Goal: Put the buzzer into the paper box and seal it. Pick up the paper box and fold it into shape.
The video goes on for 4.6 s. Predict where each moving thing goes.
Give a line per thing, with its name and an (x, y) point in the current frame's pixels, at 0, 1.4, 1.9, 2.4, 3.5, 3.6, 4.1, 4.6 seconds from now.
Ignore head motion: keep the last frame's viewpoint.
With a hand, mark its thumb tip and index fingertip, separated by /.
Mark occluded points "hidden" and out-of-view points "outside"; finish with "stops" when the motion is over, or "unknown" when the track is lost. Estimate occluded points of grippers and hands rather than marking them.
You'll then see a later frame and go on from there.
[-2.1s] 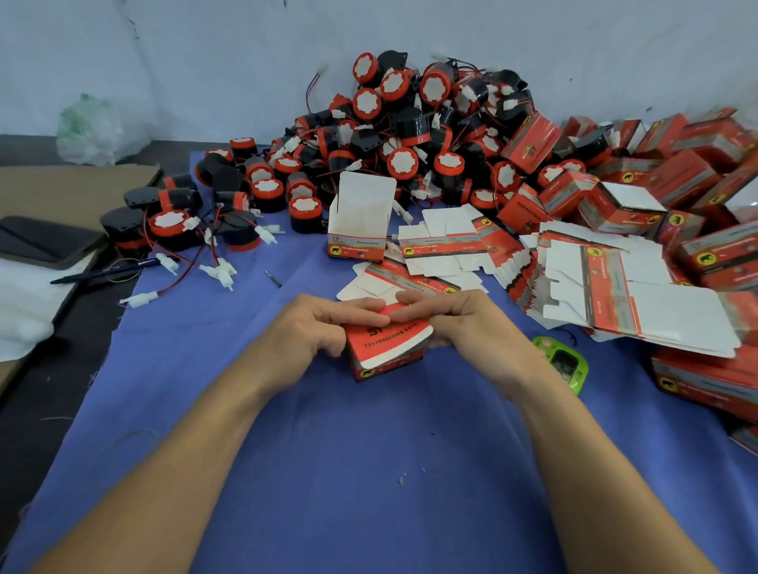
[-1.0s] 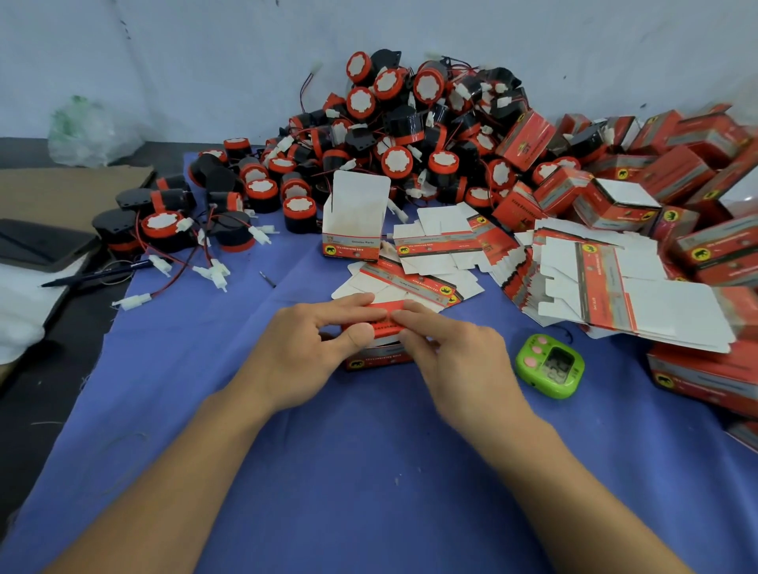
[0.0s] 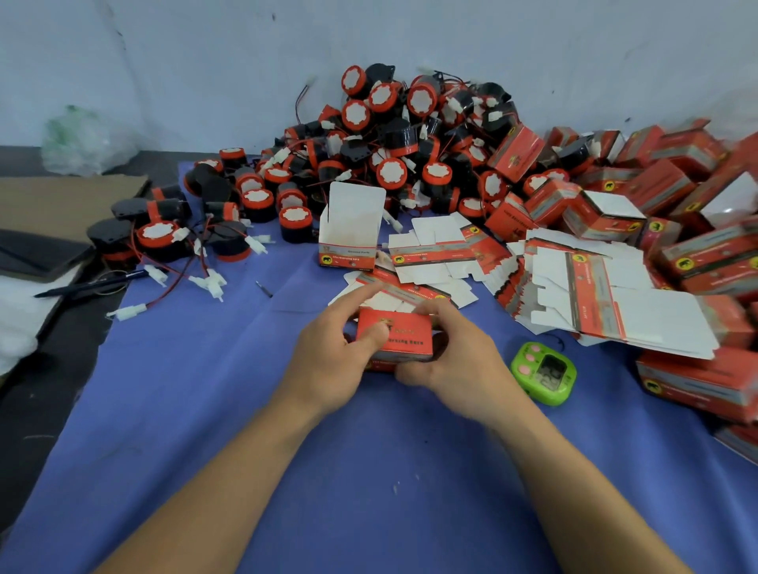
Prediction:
red and white paper box: (432, 253) (430, 293) (405, 371) (424, 372) (400, 282) (394, 287) (367, 322) (354, 324)
left hand: (383, 318)/(386, 283) (362, 336)/(366, 298) (419, 373)/(402, 293) (433, 421)/(434, 330) (369, 321)/(383, 278) (371, 322)/(377, 278) (346, 318)/(350, 281) (332, 297)/(322, 269)
right hand: (398, 375)/(408, 319) (410, 327)/(405, 322) (415, 338)/(388, 314) (449, 329)/(436, 301) (409, 303)/(411, 270) (401, 305)/(431, 241) (386, 338)/(387, 281) (391, 316)/(405, 233)

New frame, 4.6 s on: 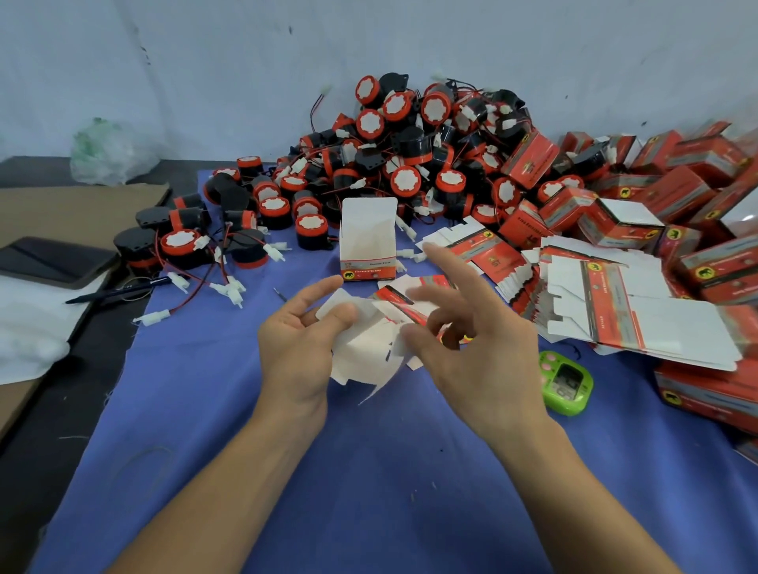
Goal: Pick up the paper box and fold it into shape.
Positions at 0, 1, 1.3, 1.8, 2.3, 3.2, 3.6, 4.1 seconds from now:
red and white paper box: (373, 335) (386, 332) (387, 339) (404, 347) (407, 353) (412, 358) (404, 301) (363, 315)
left hand: (349, 307)/(340, 280) (363, 315)/(383, 287) (361, 317)/(377, 289) (387, 318)/(388, 282) (383, 328)/(405, 310) (393, 330)/(404, 311) (350, 294)/(360, 266) (342, 304)/(342, 274)
right hand: (408, 327)/(423, 247) (405, 315)/(398, 318) (417, 330)/(394, 325) (410, 318)/(393, 313) (421, 329)/(402, 310) (430, 294)/(393, 316) (401, 338)/(406, 281) (416, 317)/(399, 283)

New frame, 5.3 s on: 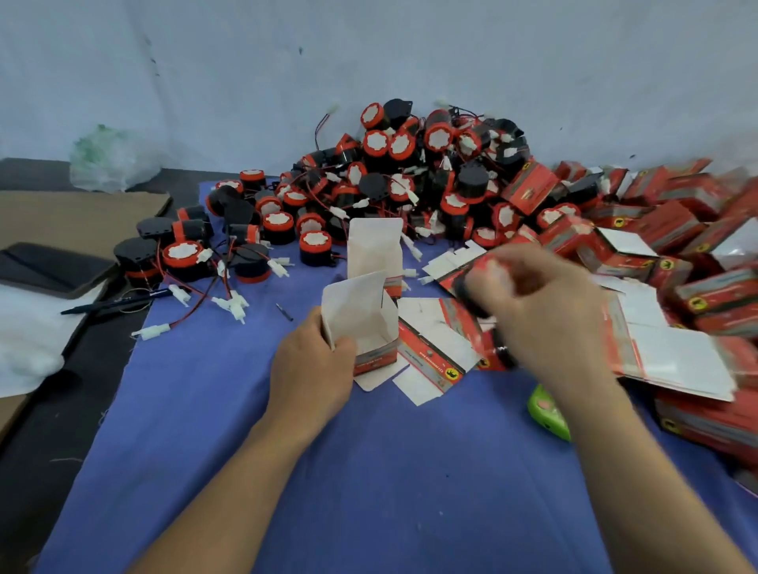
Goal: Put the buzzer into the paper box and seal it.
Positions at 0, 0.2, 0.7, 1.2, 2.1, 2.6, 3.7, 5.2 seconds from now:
red and white paper box: (361, 325) (362, 327) (364, 326) (371, 328) (371, 328) (371, 328) (403, 349) (407, 362)
red and black buzzer with wires: (483, 288) (414, 367) (396, 393) (450, 418) (405, 392) (393, 364) (408, 360) (392, 366)
red and black buzzer with wires: (500, 349) (514, 364) (468, 362) (482, 353) (514, 327) (492, 350) stops
left hand: (338, 334)/(339, 325) (337, 336)/(339, 324) (338, 332)/(339, 315) (344, 313)/(304, 269) (432, 412)/(434, 336) (411, 330)/(395, 333) (403, 392)/(396, 321) (393, 357)/(392, 333)
right hand: (474, 269)/(481, 262) (381, 374)/(396, 348) (444, 384)/(448, 331) (472, 323)/(462, 321) (492, 311)/(508, 291) (420, 350)/(409, 336) (390, 333)/(420, 335) (482, 305)/(465, 294)

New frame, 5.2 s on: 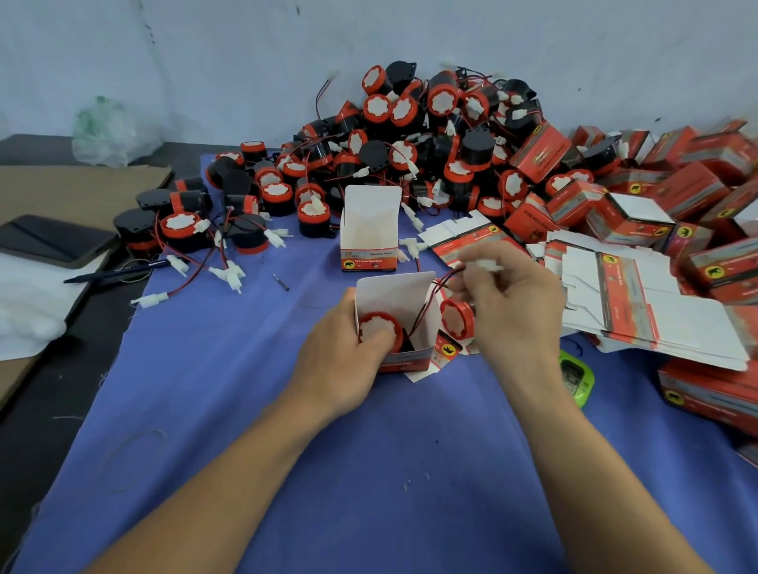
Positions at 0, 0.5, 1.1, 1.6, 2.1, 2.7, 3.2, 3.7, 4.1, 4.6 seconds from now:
left hand: (382, 323)/(384, 301) (397, 321)/(393, 303) (383, 322)/(387, 296) (382, 323)/(387, 298) (381, 322)/(385, 306) (383, 325)/(388, 301) (385, 326)/(390, 295) (386, 326)/(403, 290) (413, 331)/(401, 295) (416, 327)/(384, 294)
right hand: (475, 270)/(455, 258) (407, 316)/(384, 316) (419, 336)/(413, 368) (445, 317)/(423, 323) (405, 312)/(393, 333) (430, 306)/(428, 322) (427, 303)/(426, 286) (406, 311)/(416, 294) (420, 308)/(416, 324) (404, 320)/(393, 325)

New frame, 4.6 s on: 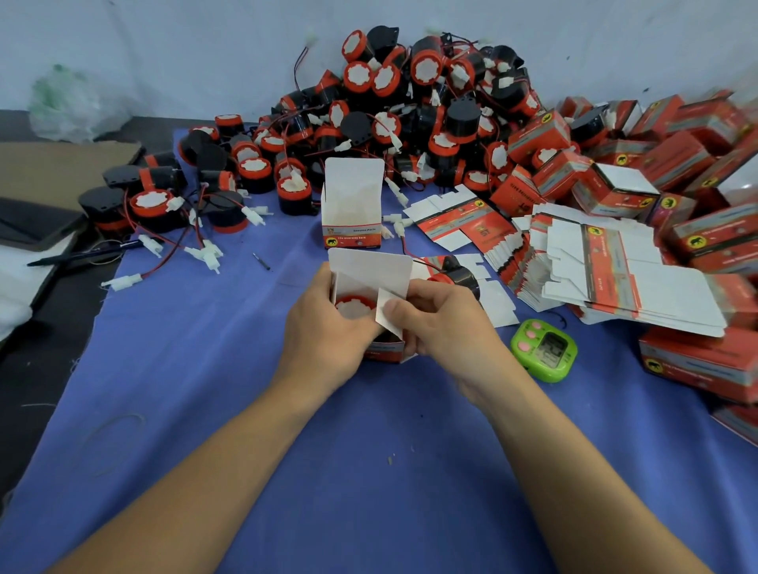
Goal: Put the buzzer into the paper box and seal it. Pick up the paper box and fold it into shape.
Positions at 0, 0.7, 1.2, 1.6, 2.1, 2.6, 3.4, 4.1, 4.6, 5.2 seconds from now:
red and white paper box: (372, 310) (377, 318) (380, 318) (378, 333) (379, 335) (374, 335) (377, 330) outside stops
red and white paper box: (405, 349) (405, 349) (405, 349) (405, 349) (405, 349) (405, 349) (405, 349) (405, 307) (410, 272) (378, 289)
red and black buzzer with wires: (355, 311) (363, 319) (372, 322) hidden hidden hidden hidden hidden hidden hidden
red and black buzzer with wires: (456, 283) (456, 283) (456, 283) (456, 283) (456, 283) (456, 283) (456, 283) (468, 277) (487, 255) (487, 255)
left hand: (399, 303)/(367, 270) (364, 296)/(371, 276) (358, 309)/(378, 280) (337, 319)/(376, 308) (370, 332)/(382, 304) (367, 324)/(380, 302) (370, 328)/(377, 284) (370, 317)/(368, 269) (347, 286)/(354, 273) (330, 271)/(313, 226)
right hand: (387, 297)/(376, 301) (404, 293)/(384, 283) (406, 293)/(383, 279) (410, 329)/(378, 313) (396, 332)/(380, 305) (395, 331)/(376, 308) (376, 361)/(388, 287) (442, 278)/(463, 235) (456, 253)/(487, 216) (424, 298)/(401, 281)

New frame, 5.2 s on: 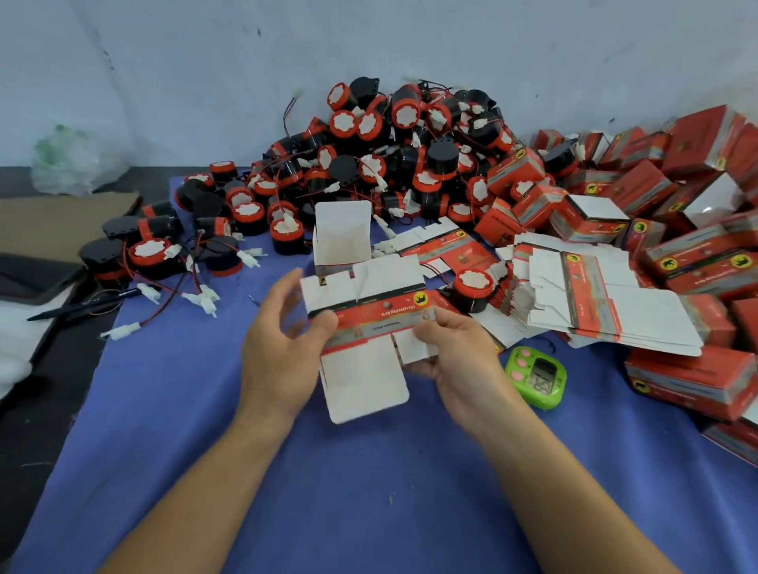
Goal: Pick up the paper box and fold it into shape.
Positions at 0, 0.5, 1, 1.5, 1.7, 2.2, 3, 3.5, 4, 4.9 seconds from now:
red and white paper box: (370, 325) (364, 378) (368, 355) (378, 339) (371, 335) (371, 332) (372, 349) (371, 349) (384, 338) (389, 370)
left hand: (323, 311)/(305, 269) (335, 328)/(363, 323) (324, 368)/(367, 308) (352, 326)/(341, 335) (394, 350)/(334, 261) (370, 338)/(356, 290) (356, 337)/(357, 309) (359, 333)/(366, 311) (356, 314)/(374, 293) (375, 354)/(394, 329)
right hand: (415, 331)/(391, 316) (390, 344)/(381, 337) (331, 382)/(333, 330) (381, 331)/(394, 314) (379, 335)/(390, 312) (407, 310)/(413, 293) (390, 336)/(400, 316) (372, 340)/(370, 326) (405, 324)/(400, 314) (392, 347)/(379, 334)

